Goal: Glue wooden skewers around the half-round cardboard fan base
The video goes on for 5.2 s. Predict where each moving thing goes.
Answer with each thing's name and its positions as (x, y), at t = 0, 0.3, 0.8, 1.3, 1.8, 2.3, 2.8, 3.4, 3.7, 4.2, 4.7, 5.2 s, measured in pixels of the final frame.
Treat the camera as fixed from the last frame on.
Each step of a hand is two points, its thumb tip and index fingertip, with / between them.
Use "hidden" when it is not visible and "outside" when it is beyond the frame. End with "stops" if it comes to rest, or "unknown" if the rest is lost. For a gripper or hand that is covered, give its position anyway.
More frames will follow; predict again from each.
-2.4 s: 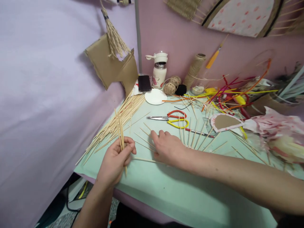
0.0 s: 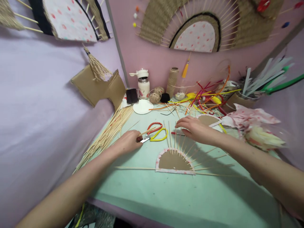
bundle of wooden skewers: (146, 133) (146, 133) (146, 133) (146, 132) (147, 131) (146, 132) (146, 132) (143, 130) (119, 126) (98, 152) (140, 151) (141, 152)
red-capped pen: (183, 134) (183, 134) (183, 134) (183, 134) (183, 134) (184, 126) (186, 104) (167, 124) (145, 150) (132, 160) (138, 159) (138, 159)
left hand: (141, 142)/(140, 143) (141, 143)/(141, 143) (142, 143)/(142, 142) (144, 141)/(141, 142) (144, 141)/(142, 142) (144, 141)/(142, 142) (145, 141)/(142, 142) (145, 139)/(140, 139) (127, 133)/(124, 137) (107, 159)/(107, 160) (131, 159)/(129, 166) (137, 156)/(133, 162)
right hand: (183, 129)/(175, 130) (181, 131)/(174, 131) (189, 126)/(184, 126) (196, 129)/(196, 133) (179, 132)/(181, 134) (178, 125)/(180, 129) (178, 103)/(179, 106) (164, 124)/(165, 125) (146, 149)/(149, 150) (138, 156)/(137, 156) (166, 160)/(162, 159) (169, 163)/(165, 166)

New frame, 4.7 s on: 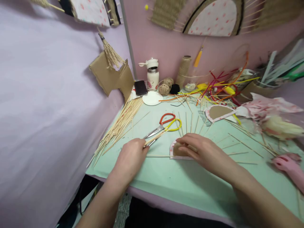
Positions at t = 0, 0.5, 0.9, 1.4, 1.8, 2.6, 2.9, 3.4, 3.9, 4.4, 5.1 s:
bundle of wooden skewers: (154, 138) (154, 140) (154, 140) (154, 140) (154, 136) (157, 136) (156, 136) (154, 136) (154, 136) (152, 132) (166, 144)
left hand: (146, 146)/(144, 152) (151, 143)/(147, 149) (149, 145)/(145, 152) (150, 145)/(145, 152) (153, 142)/(146, 150) (151, 144)/(149, 148) (150, 144)/(148, 149) (148, 143)/(146, 149) (150, 143)/(146, 149) (151, 137)/(145, 145) (172, 132)/(172, 139)
right hand: (182, 146)/(177, 146) (185, 150)/(181, 152) (191, 139)/(188, 140) (193, 132)/(190, 133) (195, 133)/(191, 135) (174, 130)/(173, 131) (174, 128)/(174, 132) (174, 127)/(173, 130) (177, 127)/(175, 127) (195, 127)/(192, 126) (192, 138)/(184, 138)

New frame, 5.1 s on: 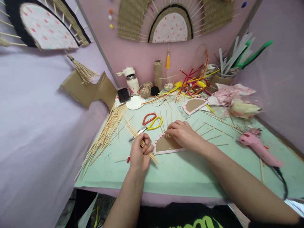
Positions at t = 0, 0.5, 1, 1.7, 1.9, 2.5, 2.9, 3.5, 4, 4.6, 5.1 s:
bundle of wooden skewers: (142, 143) (154, 149) (157, 151) stops
left hand: (145, 132)/(147, 138) (155, 140)/(159, 145) (157, 141)/(160, 146) (157, 141)/(160, 147) stops
right hand: (170, 134)/(165, 135) (164, 121)/(164, 123) (159, 117)/(159, 118) (160, 118)/(159, 119) (160, 119)/(159, 119) (159, 119)/(159, 120) (159, 119)/(159, 120) (159, 120)/(160, 121) (160, 120)/(160, 121) (160, 116)/(163, 119) (166, 138)/(163, 137)

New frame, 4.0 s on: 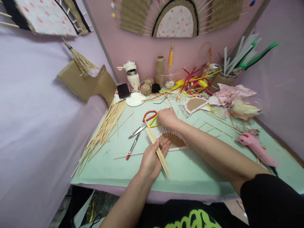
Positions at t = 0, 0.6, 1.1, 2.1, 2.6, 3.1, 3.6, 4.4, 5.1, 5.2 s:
bundle of wooden skewers: (157, 149) (157, 150) (158, 149) (149, 147) (147, 145) (144, 147) (134, 150) (137, 150) stops
wooden skewer: hidden hidden hidden hidden hidden (160, 137) (153, 128) (152, 124) (155, 120) (155, 120)
left hand: (159, 139)/(162, 146) (159, 140)/(162, 145) (159, 139)/(161, 146) (151, 136)/(154, 144) (146, 132)/(150, 134) (143, 136)/(148, 132) (134, 142)/(142, 140) (137, 141)/(144, 141) stops
right hand: (160, 117)/(160, 118) (161, 114)/(164, 117) (166, 136)/(164, 135) (176, 126)/(168, 125) (166, 153)/(162, 156) (162, 134)/(163, 138) (157, 128)/(158, 131) (159, 129)/(160, 131) stops

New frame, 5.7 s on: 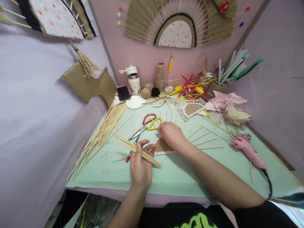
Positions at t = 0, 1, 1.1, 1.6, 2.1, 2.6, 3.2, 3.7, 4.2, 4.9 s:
right hand: (160, 128)/(162, 129) (166, 140)/(160, 136) (166, 140)/(161, 137) (161, 136)/(159, 137) (162, 137)/(161, 138) (162, 137)/(160, 138) (163, 136)/(160, 135) stops

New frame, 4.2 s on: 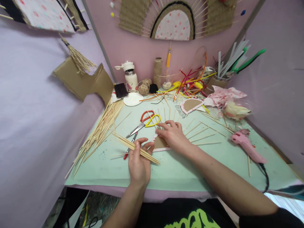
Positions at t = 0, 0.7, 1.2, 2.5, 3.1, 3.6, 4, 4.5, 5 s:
bundle of wooden skewers: (137, 149) (138, 149) (144, 153) (132, 156) stops
left hand: (139, 140)/(144, 141) (139, 140)/(144, 140) (150, 149)/(158, 142) (132, 148)/(140, 147) (133, 148)/(141, 147) stops
right hand: (159, 134)/(157, 134) (160, 134)/(157, 132) (159, 159)/(157, 164) (158, 130)/(158, 133) (160, 131)/(158, 134) (159, 132)/(157, 133) (164, 127)/(164, 129) (158, 133)/(154, 131) (156, 134)/(151, 133)

